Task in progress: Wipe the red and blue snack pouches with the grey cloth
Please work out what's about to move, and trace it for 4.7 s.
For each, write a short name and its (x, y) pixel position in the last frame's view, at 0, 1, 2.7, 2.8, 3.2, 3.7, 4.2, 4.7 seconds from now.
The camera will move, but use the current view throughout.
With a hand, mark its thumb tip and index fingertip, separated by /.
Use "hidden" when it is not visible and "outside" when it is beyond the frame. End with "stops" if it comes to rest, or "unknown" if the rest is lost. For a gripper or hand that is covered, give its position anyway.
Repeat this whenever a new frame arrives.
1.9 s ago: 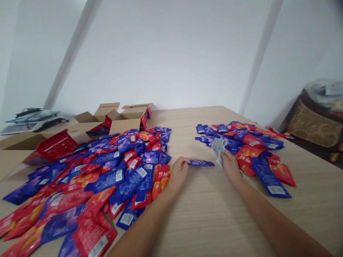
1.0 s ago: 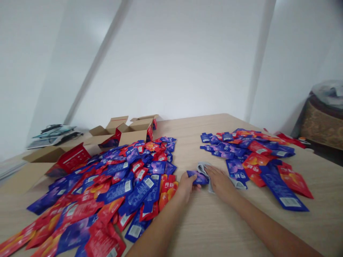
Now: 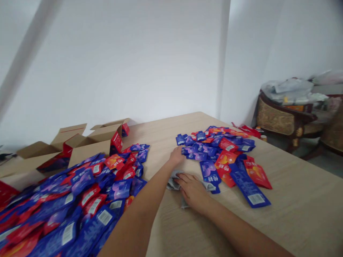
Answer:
grey cloth: (179, 184) (172, 207) (184, 187) (185, 187) (180, 187) (184, 183) (194, 170) (171, 204)
blue snack pouch: (180, 163) (174, 188) (160, 190) hidden hidden hidden hidden hidden
blue snack pouch: (200, 156) (200, 156) (200, 156) (200, 156) (200, 156) (197, 155) (180, 165) (174, 194)
right hand: (183, 187)/(174, 179) (174, 201)/(164, 191) (186, 187)/(179, 178) (186, 187)/(179, 179) (183, 190)/(176, 181) (188, 185)/(180, 175) (200, 173)/(194, 165) (174, 203)/(164, 192)

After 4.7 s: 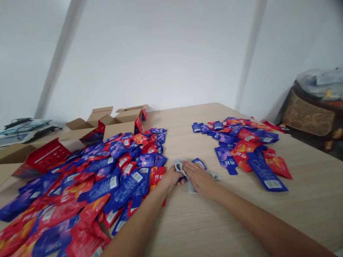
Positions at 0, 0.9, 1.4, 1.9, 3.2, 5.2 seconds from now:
grey cloth: (189, 175) (188, 172) (199, 165) (193, 165) (190, 172) (198, 160)
blue snack pouch: (195, 165) (199, 166) (188, 170) hidden hidden hidden
blue snack pouch: (226, 158) (226, 158) (226, 158) (226, 158) (196, 166) hidden
left hand: (190, 171)/(188, 172) (187, 177)/(188, 173) (187, 169)/(186, 172) (184, 147)/(182, 144) (192, 167)/(192, 169) (179, 142)/(179, 142)
right hand: (192, 174)/(182, 165) (193, 174)/(183, 166) (203, 165)/(195, 157) (196, 169)/(190, 161) (191, 174)/(181, 164) (200, 164)/(195, 156)

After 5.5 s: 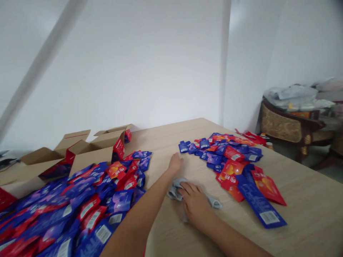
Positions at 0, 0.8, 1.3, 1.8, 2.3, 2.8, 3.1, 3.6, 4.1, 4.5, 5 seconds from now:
grey cloth: (181, 191) (195, 185) (199, 183) (174, 216) (192, 186) (188, 191) (185, 194) (201, 195) (188, 193) (198, 185) (174, 218)
blue snack pouch: (184, 147) (182, 180) (183, 199) (185, 201) (183, 214) hidden hidden hidden hidden hidden hidden
blue snack pouch: (192, 148) (192, 148) (192, 148) (192, 148) (192, 148) (192, 148) (192, 148) (191, 144) (186, 188) (183, 205) (184, 196)
left hand: (182, 159)/(180, 152) (180, 192)/(182, 183) (179, 213)/(180, 203) (172, 206)/(174, 198) (183, 213)/(181, 210) (136, 165)/(142, 168) (184, 159)/(181, 155) (193, 151)/(195, 149) (174, 193)/(184, 189) (172, 213)/(182, 209) (177, 210)/(178, 206)
right hand: (185, 199)/(177, 190) (196, 185)/(189, 173) (201, 188)/(194, 179) (178, 221)/(166, 203) (196, 194)/(189, 181) (192, 197)/(185, 185) (187, 198)/(181, 186) (182, 197)/(178, 186) (191, 193)/(182, 182) (197, 192)/(190, 183) (178, 214)/(168, 201)

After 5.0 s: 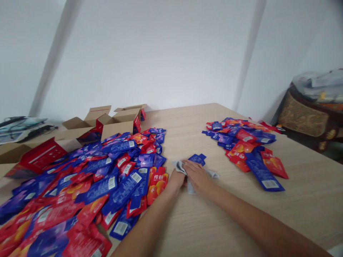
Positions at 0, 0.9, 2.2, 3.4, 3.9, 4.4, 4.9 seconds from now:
grey cloth: (188, 174) (201, 160) (208, 150) (197, 168) (207, 157) (205, 159) (211, 157)
blue snack pouch: (216, 126) (216, 126) (190, 161) (198, 162) (170, 144) hidden hidden
left hand: (189, 171)/(189, 168) (163, 138)/(168, 140) (186, 157)/(187, 155) (188, 170)/(194, 172) (166, 148)/(161, 151) (181, 140)/(181, 141) (213, 137)/(211, 131)
right hand: (191, 172)/(183, 163) (204, 162)/(197, 155) (211, 153)/(206, 145) (197, 170)/(189, 162) (210, 160)/(205, 154) (207, 160)/(202, 153) (204, 156)/(198, 152)

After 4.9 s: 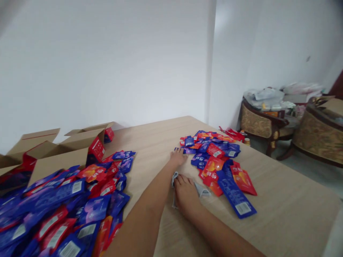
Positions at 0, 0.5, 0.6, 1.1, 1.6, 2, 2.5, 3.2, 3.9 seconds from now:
grey cloth: (185, 186) (184, 178) (175, 188) (183, 183) (163, 209) (168, 205) (173, 191) (189, 170) (174, 196)
blue snack pouch: (187, 151) (171, 175) (167, 191) (170, 203) (166, 198) (166, 199) (164, 203) (171, 200) (167, 204)
left hand: (188, 156)/(185, 149) (175, 183)/(171, 174) (176, 203)/(171, 188) (169, 212)/(166, 201) (161, 202)/(166, 206) (163, 208)/(167, 208) (163, 207)/(165, 207) (156, 210)/(167, 200) (159, 212)/(166, 207)
right hand: (177, 186)/(171, 181) (187, 178)/(183, 168) (177, 188)/(171, 178) (185, 186)/(179, 178) (167, 205)/(157, 195) (172, 203)/(161, 194) (174, 202)/(166, 189) (190, 178)/(184, 169) (176, 198)/(167, 190)

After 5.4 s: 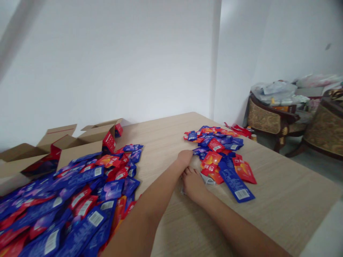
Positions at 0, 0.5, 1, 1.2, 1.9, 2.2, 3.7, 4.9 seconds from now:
grey cloth: (194, 178) (188, 172) (168, 188) (181, 175) (192, 166) (168, 186) (180, 176) (189, 169)
blue snack pouch: hidden (201, 156) (201, 156) (201, 156) (201, 156) (201, 156) (201, 156) (166, 180)
right hand: (184, 179)/(179, 173) (189, 176)/(182, 167) (176, 190)/(165, 181) (180, 186)/(169, 176) (195, 169)/(189, 160) (177, 191)/(165, 182) (183, 186)/(172, 177) (190, 172)/(183, 163)

